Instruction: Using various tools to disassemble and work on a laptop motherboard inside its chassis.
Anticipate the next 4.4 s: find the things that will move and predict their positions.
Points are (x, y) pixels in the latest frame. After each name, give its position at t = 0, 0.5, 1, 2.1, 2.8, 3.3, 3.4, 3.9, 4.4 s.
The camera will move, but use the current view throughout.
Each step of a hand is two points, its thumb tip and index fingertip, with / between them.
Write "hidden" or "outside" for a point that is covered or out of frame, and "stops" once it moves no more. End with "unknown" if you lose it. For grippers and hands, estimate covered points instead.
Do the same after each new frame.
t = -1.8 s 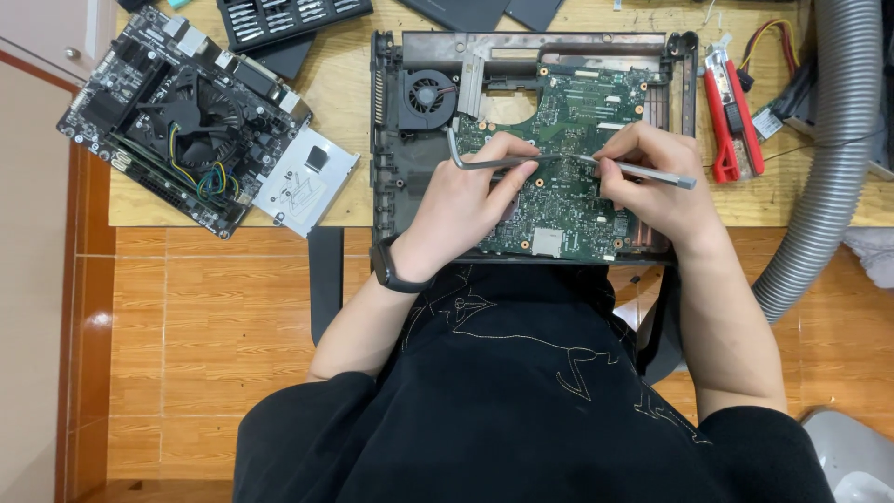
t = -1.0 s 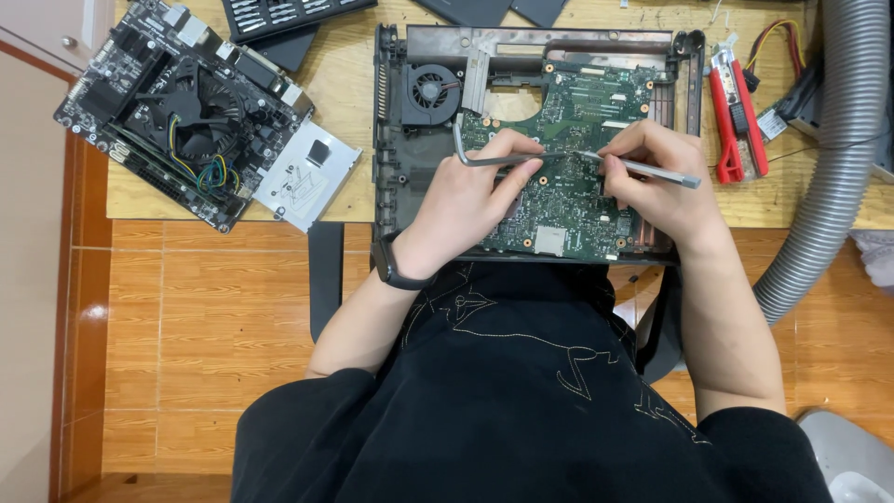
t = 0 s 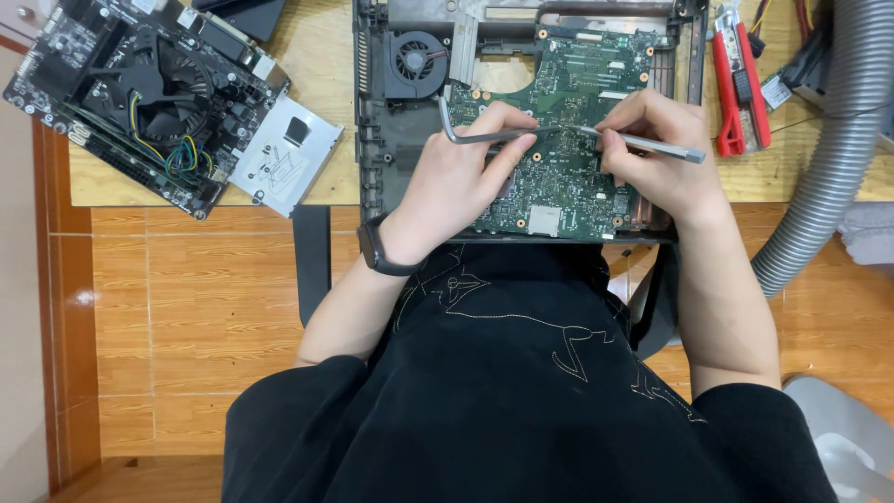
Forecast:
L-shaped metal hex key: (492, 137) (492, 137) (493, 138) (555, 7) (555, 27) stops
silver precision screwdriver: (641, 142) (641, 142) (645, 129) (650, 126) (655, 121) (650, 122) stops
left hand: (529, 139)/(528, 124) (530, 140)/(528, 129) (530, 140)/(528, 126) (555, 2)/outside (560, 24)/outside (554, 25)/outside (557, 23)/outside (549, 18)/outside (553, 27)/(567, 5)
right hand: (603, 135)/(608, 133) (603, 134)/(609, 130) (611, 120)/(616, 116) (614, 117)/(617, 116) (620, 111)/(615, 109) (611, 117)/(609, 112) (616, 116)/(614, 111) (610, 118)/(609, 111) (608, 119)/(605, 112)

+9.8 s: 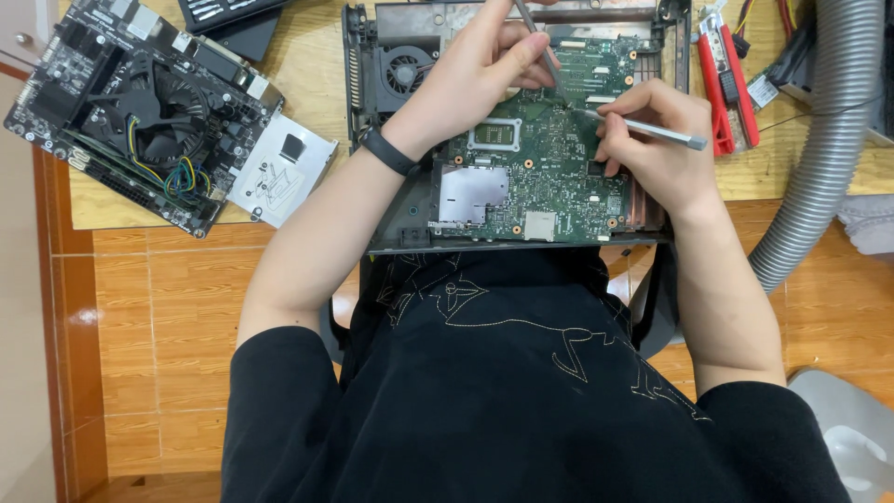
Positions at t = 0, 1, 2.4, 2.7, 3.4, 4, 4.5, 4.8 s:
L-shaped metal hex key: (536, 35) (537, 36) (519, 14) (532, 17) (528, 26) stops
silver precision screwdriver: (643, 127) (642, 128) (642, 122) (646, 91) (640, 100) (634, 99) stops
left hand: (538, 43)/outside (539, 45)/outside (522, 22)/outside stops
right hand: (607, 117)/(609, 115) (606, 117)/(609, 114) (606, 114)/(608, 110) (605, 90)/(600, 86) (599, 96)/(598, 91) stops

